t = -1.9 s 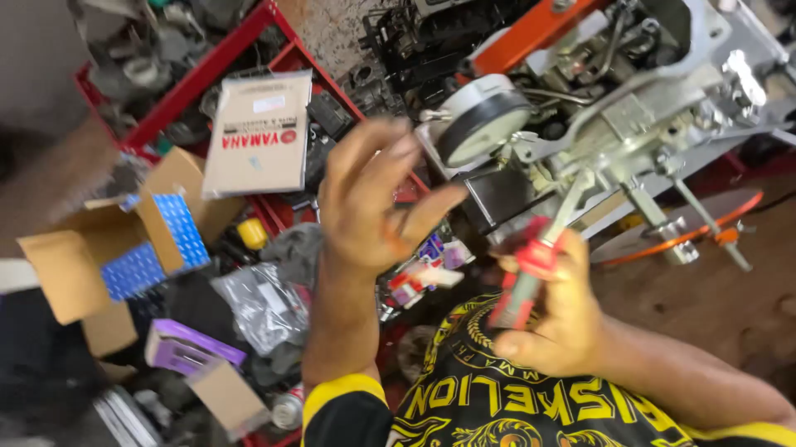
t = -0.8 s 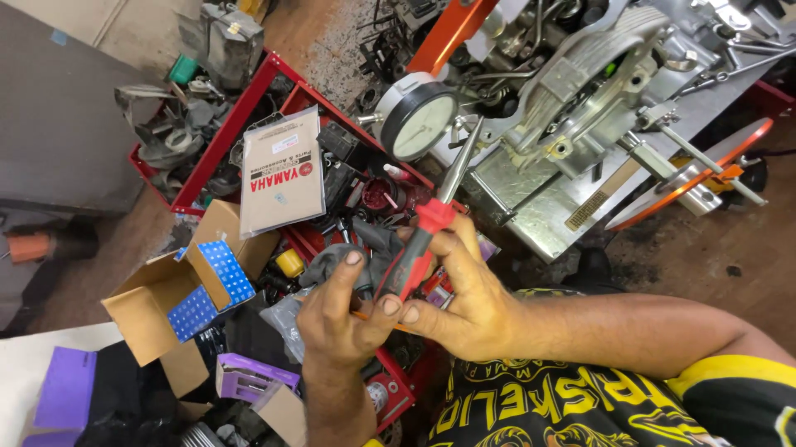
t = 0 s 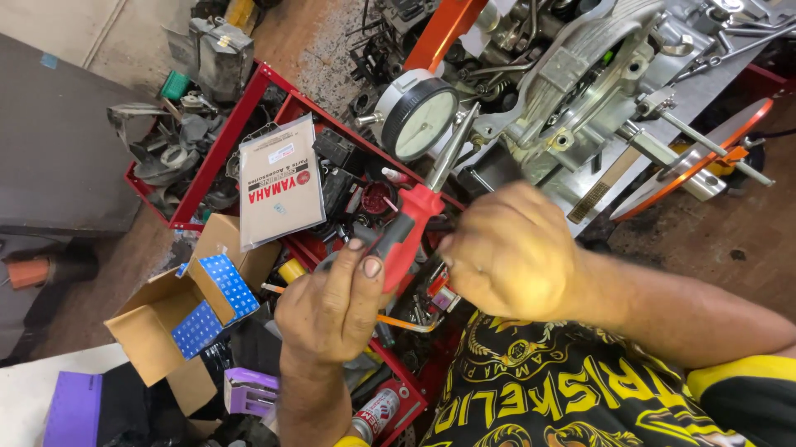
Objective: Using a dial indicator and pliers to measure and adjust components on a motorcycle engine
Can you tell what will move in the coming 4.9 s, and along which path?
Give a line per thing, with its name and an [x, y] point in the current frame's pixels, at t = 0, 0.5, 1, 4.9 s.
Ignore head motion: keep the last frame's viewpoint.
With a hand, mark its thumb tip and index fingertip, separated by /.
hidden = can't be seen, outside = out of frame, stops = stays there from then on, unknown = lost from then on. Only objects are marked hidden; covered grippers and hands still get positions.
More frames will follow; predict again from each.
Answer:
red-handled needle-nose pliers: [419, 206] [423, 191] [441, 168] hidden
orange hex key: [386, 319] [370, 324] [362, 327] [410, 175]
left hand: [379, 273]/[371, 265] [374, 274]/[358, 265] [360, 271]/[357, 256] [438, 128]/[426, 120]
right hand: [430, 259]/[431, 247] [384, 259]/[350, 234] [394, 240]/[365, 216] unknown

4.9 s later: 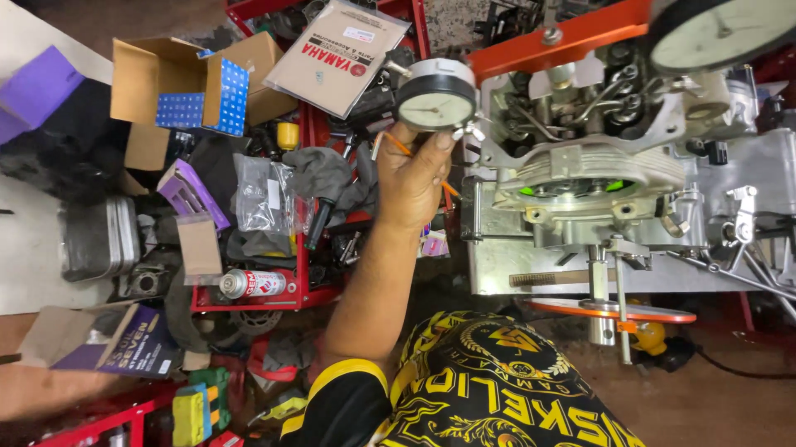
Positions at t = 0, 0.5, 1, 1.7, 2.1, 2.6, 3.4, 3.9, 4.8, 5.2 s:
red-handled needle-nose pliers: hidden hidden hidden [370, 150] [363, 131] [381, 140] [420, 147] [415, 156] [412, 194] [407, 171]
orange hex key: [402, 147] [369, 135] [342, 123] [354, 52] [352, 32] [368, 39] [378, 60] [391, 57] [382, 65] [384, 61]
dial indicator with black rim: [435, 97] [460, 106] [460, 106] [445, 95] [438, 89] [432, 99] [428, 109] [430, 97] stops
left hand: [452, 132]/[450, 118] [385, 143]/[391, 99] [389, 126]/[404, 89] [390, 124]/[435, 61] [380, 111]/[439, 50] [384, 117]/[433, 64] [388, 98]/[439, 78] [390, 97]/[450, 74] [391, 101]/[455, 75] [389, 100]/[461, 73]

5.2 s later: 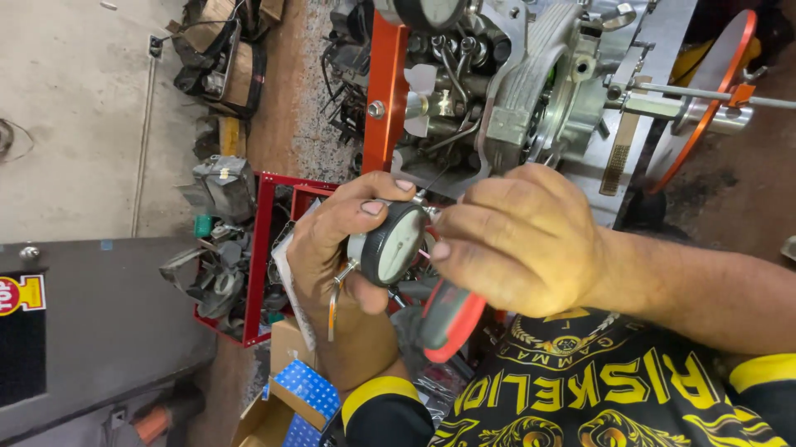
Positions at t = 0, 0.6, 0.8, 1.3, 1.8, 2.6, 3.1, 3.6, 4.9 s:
red-handled needle-nose pliers: [458, 304] [525, 277] [464, 314] [484, 305] [491, 309] [485, 312] [467, 304] [459, 279] [463, 291]
left hand: [376, 303]/[379, 212] [371, 312]/[381, 218] [371, 314]/[377, 220] [395, 321]/[376, 222] [394, 304]/[384, 237] [396, 309]/[377, 212] [399, 304]/[380, 204] [395, 300]/[385, 198] [400, 310]/[391, 206]
right hand: [441, 256]/[439, 246] [465, 243]/[483, 230] [446, 266]/[449, 263] [470, 257]/[468, 257] [477, 262]/[476, 261] [472, 259]/[472, 262] [454, 246]/[451, 250] [447, 236]/[445, 224] [449, 237]/[451, 230]

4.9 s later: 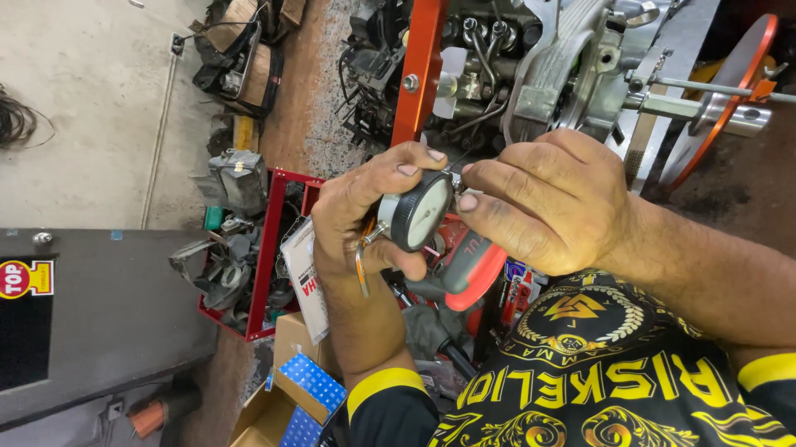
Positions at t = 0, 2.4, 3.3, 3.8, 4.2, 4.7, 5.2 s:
red-handled needle-nose pliers: [479, 258] hidden [478, 200] [455, 201] [508, 277] [512, 270] [539, 298]
orange hex key: [361, 253] hidden [363, 287] [362, 277] [360, 267] [356, 264] [364, 258]
dial indicator with black rim: [418, 210] [422, 247] [409, 218] [428, 207] [422, 210] [418, 208] [425, 214]
left hand: [417, 275]/[414, 173] [457, 207]/[435, 197] [445, 265]/[387, 191] [446, 263]/[407, 193] [444, 266]/[404, 193] [442, 263]/[400, 193] [452, 253]/[404, 199]

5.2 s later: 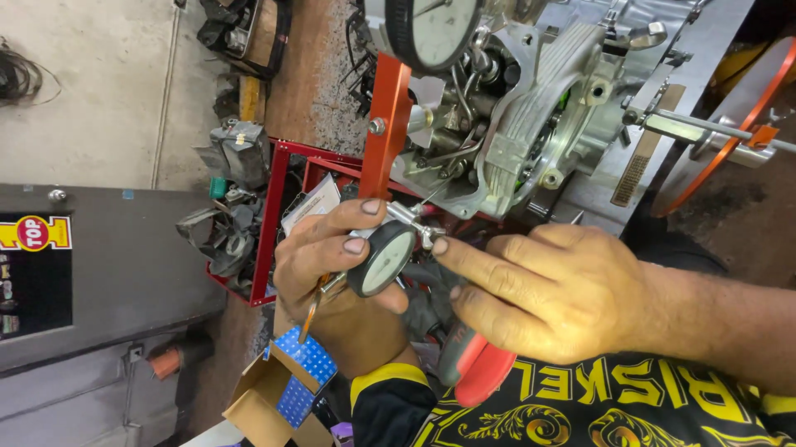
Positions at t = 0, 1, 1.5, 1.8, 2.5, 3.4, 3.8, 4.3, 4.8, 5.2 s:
red-handled needle-nose pliers: [481, 354] [491, 346] [534, 372] [543, 364] [458, 282] [457, 291] [461, 299] [459, 290] [464, 296] [481, 294]
orange hex key: [313, 305] [323, 306] [341, 306] [348, 306] hidden [340, 206] [345, 207] [370, 221] [396, 235] [418, 246]
left hand: [404, 299]/[357, 247] [419, 301]/[368, 254] [373, 241]/[369, 225] [474, 240]/[425, 171] [423, 209]/[415, 174] [441, 207]/[437, 196] [445, 211]/[438, 189] [440, 197]/[449, 196] [459, 202]/[456, 191] [447, 194]/[440, 175]
right hand: [460, 300]/[466, 294] [475, 303]/[475, 295] [511, 324]/[505, 311] [524, 321]/[509, 305] [498, 251]/[470, 236] [506, 257]/[469, 240] [504, 276]/[474, 243] [496, 276]/[442, 224] [500, 271]/[446, 235] [522, 271]/[473, 242]

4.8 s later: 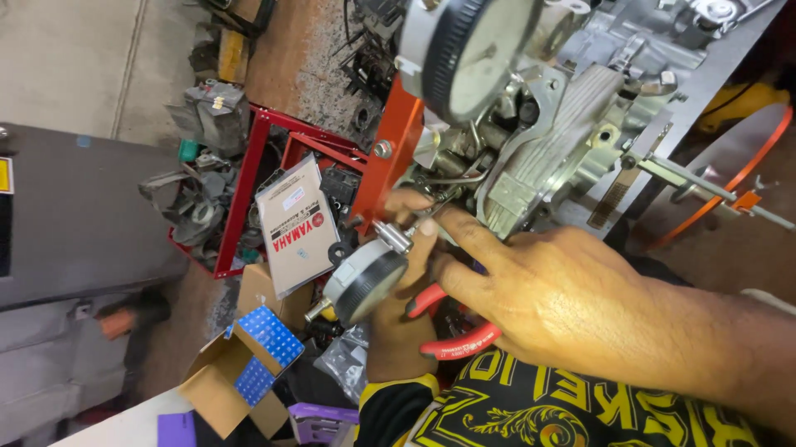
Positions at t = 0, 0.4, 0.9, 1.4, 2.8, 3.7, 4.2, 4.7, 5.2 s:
red-handled needle-nose pliers: [456, 320] [472, 318] [485, 322] [533, 375] [567, 373] [537, 365] [519, 406] [575, 416] [600, 398]
orange hex key: [392, 246] [413, 260] [404, 260] [396, 259] [439, 256] hidden hidden [356, 358] [374, 386]
dial indicator with black rim: [366, 282] [366, 282] [366, 282] [366, 282] [366, 282] [366, 282] [366, 282] [366, 282] [387, 285]
left hand: [458, 219]/[457, 208] [449, 210]/[443, 190] [441, 217]/[435, 200] [420, 220]/[414, 200] [452, 208]/[451, 200] [408, 254]/[407, 261] [465, 357]/[472, 335] [339, 373]/[300, 285] [375, 322]/[341, 277]
right hand: [493, 297]/[446, 258] [514, 298]/[471, 266] [518, 309]/[487, 269] [526, 323]/[531, 310] [578, 332]/[515, 298] [543, 336]/[501, 302] [507, 356]/[480, 351] [549, 363]/[520, 357] [562, 356]/[538, 350]

